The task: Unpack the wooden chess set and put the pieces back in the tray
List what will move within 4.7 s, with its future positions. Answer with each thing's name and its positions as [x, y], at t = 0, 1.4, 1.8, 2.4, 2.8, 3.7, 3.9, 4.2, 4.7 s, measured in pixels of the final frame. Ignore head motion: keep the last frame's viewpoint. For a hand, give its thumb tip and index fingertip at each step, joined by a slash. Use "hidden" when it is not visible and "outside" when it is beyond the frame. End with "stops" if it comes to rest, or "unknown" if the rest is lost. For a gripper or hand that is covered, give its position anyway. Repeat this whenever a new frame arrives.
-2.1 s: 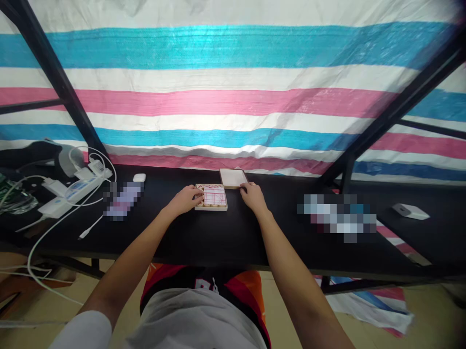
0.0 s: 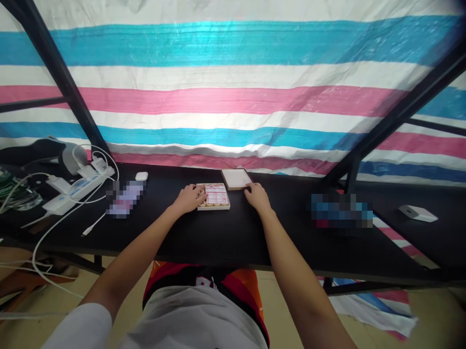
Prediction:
shallow box lid: [236, 178] [211, 177] stops
folded red-lined chessboard sheet: [216, 196] [216, 196] [216, 196] [216, 196] [215, 195] [217, 194] [232, 182] [237, 186] [231, 180]
right hand: [246, 190]/[245, 186] [228, 188]/[220, 185] [228, 191]/[221, 186] [235, 189]/[225, 183] [227, 189]/[223, 187] [217, 195]/[216, 185] [237, 183]/[234, 181] [241, 184]/[248, 176] [233, 190]/[229, 186]

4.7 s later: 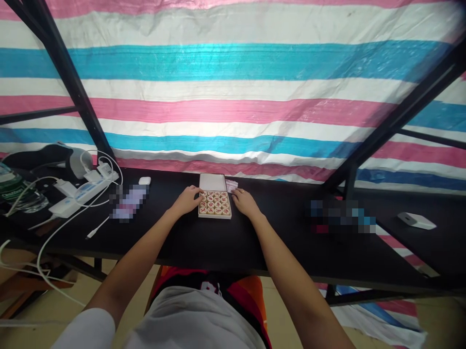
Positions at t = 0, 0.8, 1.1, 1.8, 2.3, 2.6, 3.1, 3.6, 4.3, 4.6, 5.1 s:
round wooden chess piece: hidden hidden [223, 195] [235, 197] [233, 197] stops
round wooden chess piece: hidden hidden hidden hidden [224, 198] [228, 195] [233, 202] stops
round wooden chess piece: hidden hidden hidden hidden hidden hidden hidden [231, 199] [244, 198] [245, 208] [233, 207]
right hand: [233, 196]/[230, 191] [225, 198]/[223, 197] [221, 196]/[222, 196] [235, 198]/[233, 195] [222, 201]/[219, 196] [228, 194]/[227, 187] [233, 203]/[233, 192] [229, 200]/[228, 195] [242, 197]/[244, 199] [243, 207]/[247, 208] [234, 202]/[235, 204]

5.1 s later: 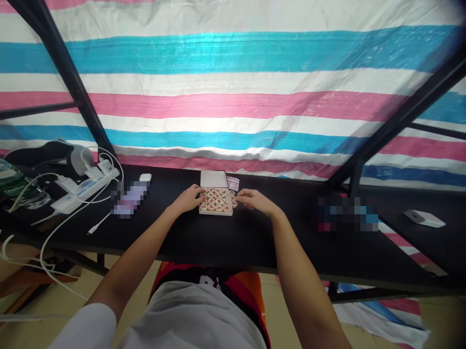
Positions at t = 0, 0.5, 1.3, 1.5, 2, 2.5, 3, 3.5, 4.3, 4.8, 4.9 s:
round wooden chess piece: hidden [227, 204] [239, 211] stops
round wooden chess piece: hidden hidden hidden hidden [223, 203] [235, 191] [238, 195] stops
right hand: [235, 199]/[236, 201] [225, 210]/[224, 205] [234, 202]/[234, 204] [222, 207]/[222, 206] [221, 207]/[222, 207] [235, 193]/[234, 190] [238, 196]/[235, 190] [243, 208]/[238, 190] [240, 207]/[236, 190] [242, 198]/[238, 194] [242, 198]/[238, 194]

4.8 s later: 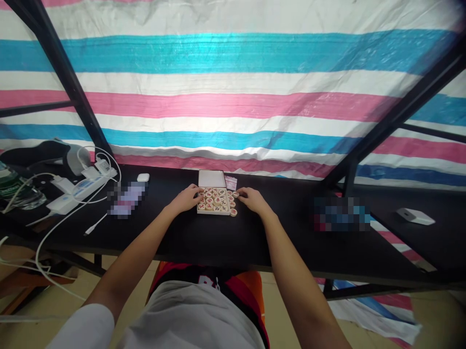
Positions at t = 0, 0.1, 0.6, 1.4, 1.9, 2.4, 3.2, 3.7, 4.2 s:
round wooden chess piece: hidden hidden [217, 198] [251, 199] [238, 199] stops
round wooden chess piece: hidden hidden hidden hidden hidden [222, 196] [246, 198] [243, 203] hidden
right hand: [240, 197]/[236, 194] [240, 197]/[236, 193] [216, 203]/[216, 200] [248, 199]/[247, 194] [241, 203]/[238, 190] [225, 197]/[218, 194] [245, 197]/[246, 179] [239, 208]/[240, 192] [225, 192]/[220, 188]

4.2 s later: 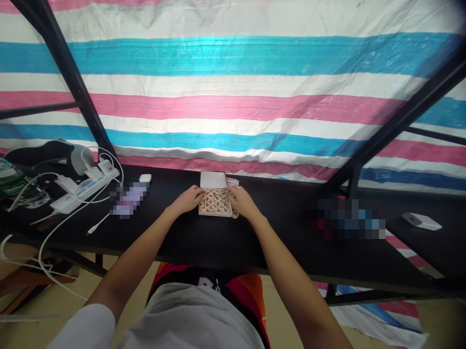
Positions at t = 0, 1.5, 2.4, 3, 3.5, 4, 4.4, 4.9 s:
round wooden chess piece: hidden hidden [213, 200] [247, 191] [243, 197] [243, 196] hidden hidden
right hand: [227, 193]/[222, 189] [244, 215]/[241, 202] [211, 204]/[208, 203] [246, 193]/[244, 187] [246, 200]/[244, 190] [246, 214]/[241, 192] [237, 220]/[235, 192] [235, 216]/[234, 190]

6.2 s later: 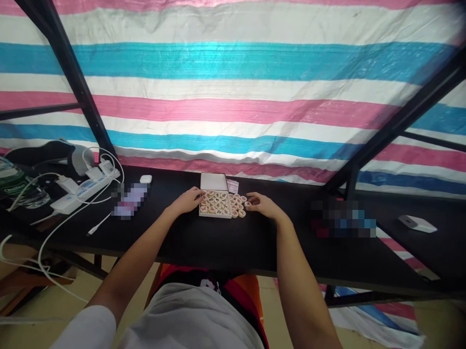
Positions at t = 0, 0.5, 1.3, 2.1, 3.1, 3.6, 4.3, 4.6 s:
round wooden chess piece: hidden hidden hidden [215, 204] [253, 204] [251, 209] stops
left hand: [204, 197]/[207, 194] [204, 197]/[207, 194] [204, 197]/[207, 194] [202, 195]/[207, 193] [203, 197]/[206, 192] [203, 197]/[206, 194] [210, 202]/[209, 203] [208, 211]/[209, 202]
right hand: [246, 208]/[245, 196] [251, 206]/[240, 199] [251, 202]/[240, 194] [214, 207]/[210, 204] [250, 210]/[248, 193] [256, 203]/[253, 198] [243, 192]/[237, 188] [213, 204]/[206, 200]

